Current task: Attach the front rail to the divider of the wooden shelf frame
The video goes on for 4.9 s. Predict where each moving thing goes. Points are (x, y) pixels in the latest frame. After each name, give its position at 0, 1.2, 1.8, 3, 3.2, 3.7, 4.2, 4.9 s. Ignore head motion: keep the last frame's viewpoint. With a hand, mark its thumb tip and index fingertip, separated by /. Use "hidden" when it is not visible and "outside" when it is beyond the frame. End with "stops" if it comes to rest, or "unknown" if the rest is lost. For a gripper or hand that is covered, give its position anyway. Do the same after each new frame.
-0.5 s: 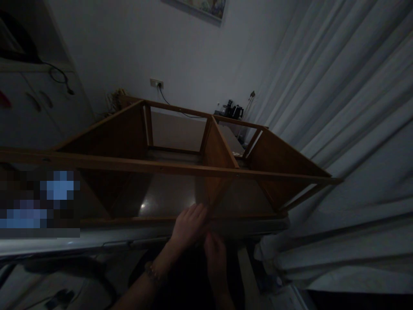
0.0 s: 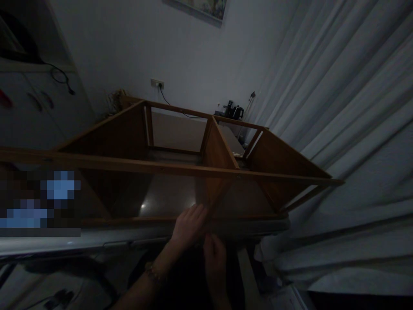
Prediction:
right hand: (209, 237)/(203, 241) (212, 240)/(211, 232) (215, 242)/(211, 231) (214, 237)/(214, 249) (215, 238)/(216, 245) (215, 239)/(214, 233) (210, 240)/(202, 239) (211, 236)/(211, 227)

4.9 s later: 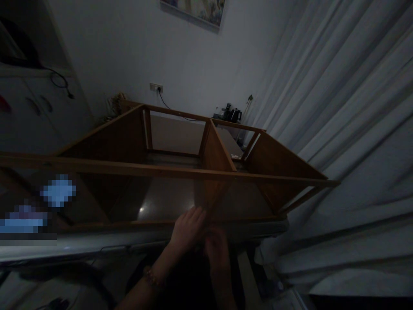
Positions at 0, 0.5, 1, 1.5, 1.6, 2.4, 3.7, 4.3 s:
right hand: (210, 239)/(210, 230) (208, 244)/(211, 233) (212, 246)/(206, 235) (217, 244)/(215, 244) (215, 243)/(212, 255) (213, 243)/(213, 247) (214, 244)/(212, 239) (209, 246)/(212, 235)

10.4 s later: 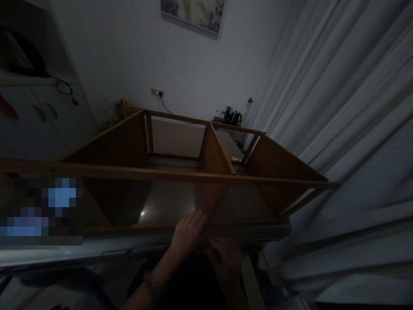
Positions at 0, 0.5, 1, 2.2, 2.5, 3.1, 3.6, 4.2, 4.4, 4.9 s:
small metal hex key: (206, 243) (213, 235) (212, 237) (212, 241) (210, 241) (212, 239) (208, 243) (210, 239) (209, 242) (213, 241)
right hand: (208, 248)/(209, 243) (217, 246)/(216, 234) (218, 249)/(219, 241) (209, 248)/(214, 249) (209, 246)/(210, 252) (220, 243)/(213, 252) (210, 246)/(204, 253) (210, 245)/(206, 249) (213, 243)/(207, 251) (215, 243)/(211, 248)

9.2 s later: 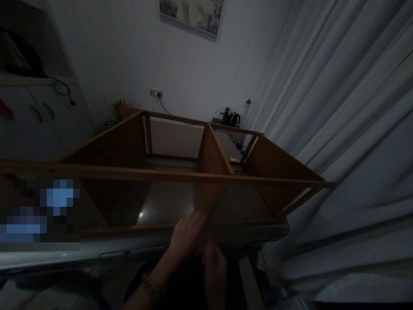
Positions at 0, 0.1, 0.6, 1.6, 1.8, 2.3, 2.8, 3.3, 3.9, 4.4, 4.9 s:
right hand: (210, 242)/(203, 256) (210, 242)/(202, 256) (213, 242)/(203, 253) (210, 243)/(208, 253) (209, 245)/(206, 249) (208, 248)/(206, 247) (212, 246)/(211, 239) (214, 243)/(212, 235) (215, 243)/(219, 234) (210, 243)/(217, 235) (210, 246)/(204, 242)

